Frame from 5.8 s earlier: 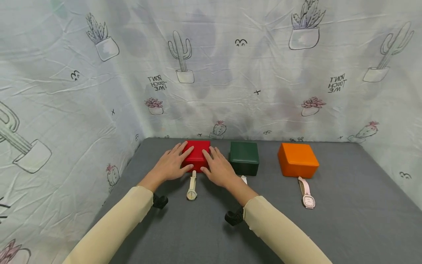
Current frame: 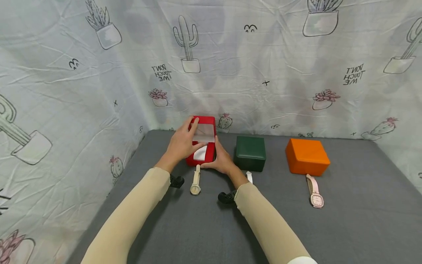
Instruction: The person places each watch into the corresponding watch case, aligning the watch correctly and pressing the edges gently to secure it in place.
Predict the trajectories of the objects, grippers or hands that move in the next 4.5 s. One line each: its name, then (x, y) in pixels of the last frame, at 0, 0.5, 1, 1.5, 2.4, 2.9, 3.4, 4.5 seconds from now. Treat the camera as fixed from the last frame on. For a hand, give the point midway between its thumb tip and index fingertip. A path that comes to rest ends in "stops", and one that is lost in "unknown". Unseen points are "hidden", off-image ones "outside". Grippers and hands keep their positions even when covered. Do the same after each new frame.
left hand: (199, 132) (200, 134) (198, 140) (199, 148) (200, 152) (200, 152) (199, 147) (193, 150)

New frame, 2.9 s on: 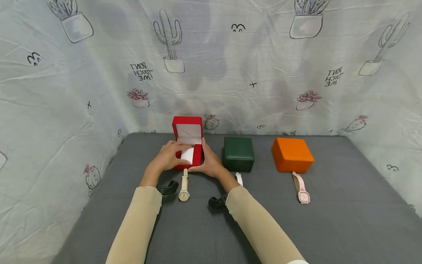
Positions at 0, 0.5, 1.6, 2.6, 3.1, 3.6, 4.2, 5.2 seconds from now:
white watch cushion: (187, 155) (187, 151) (181, 155) (176, 155) (175, 155) (176, 156) (177, 157) (184, 157)
cream strap watch: (185, 188) (185, 188) (185, 188) (185, 188) (185, 188) (183, 188) (185, 183) (194, 167)
left hand: (187, 155) (186, 150) (181, 154) (176, 153) (175, 154) (176, 154) (177, 156) (184, 156)
right hand: (193, 152) (193, 152) (193, 161) (185, 186) (179, 188) (178, 190) (180, 186) (191, 167)

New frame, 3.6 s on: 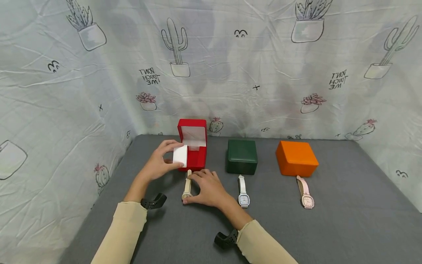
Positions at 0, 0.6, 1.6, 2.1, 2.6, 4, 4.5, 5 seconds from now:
white watch cushion: (180, 156) (181, 157) (188, 157) (191, 156) (194, 159) (199, 158) stops
cream strap watch: (187, 188) (189, 183) (198, 167) (202, 163) (204, 166) (206, 161) stops
left hand: (180, 155) (182, 156) (188, 156) (191, 156) (194, 159) (198, 159) stops
right hand: (182, 190) (184, 185) (194, 167) (200, 161) (204, 161) (205, 157) stops

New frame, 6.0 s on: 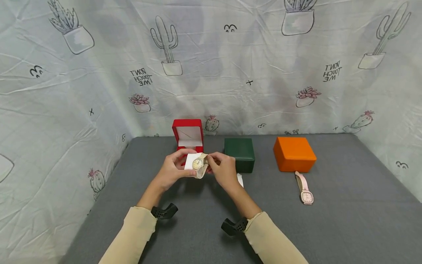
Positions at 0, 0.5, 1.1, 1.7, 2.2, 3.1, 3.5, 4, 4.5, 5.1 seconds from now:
white watch cushion: (193, 164) (193, 167) (196, 160) (199, 161) (197, 157) (204, 157) stops
cream strap watch: (199, 164) (198, 167) (201, 160) (203, 162) (201, 156) (204, 157) (205, 158) (205, 158) (205, 157) (202, 157)

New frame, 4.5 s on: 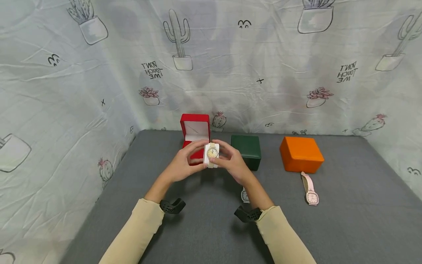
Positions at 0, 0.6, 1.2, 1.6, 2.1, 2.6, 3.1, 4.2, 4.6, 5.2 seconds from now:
white watch cushion: (212, 155) (209, 155) (197, 150) stops
cream strap watch: (212, 153) (209, 153) (197, 148) stops
left hand: (206, 155) (205, 156) (195, 150) (194, 149) (192, 149) (193, 151) (191, 151) (180, 128) (183, 117) (183, 125)
right hand: (210, 151) (208, 151) (207, 154) (207, 154) (205, 155) (202, 153) stops

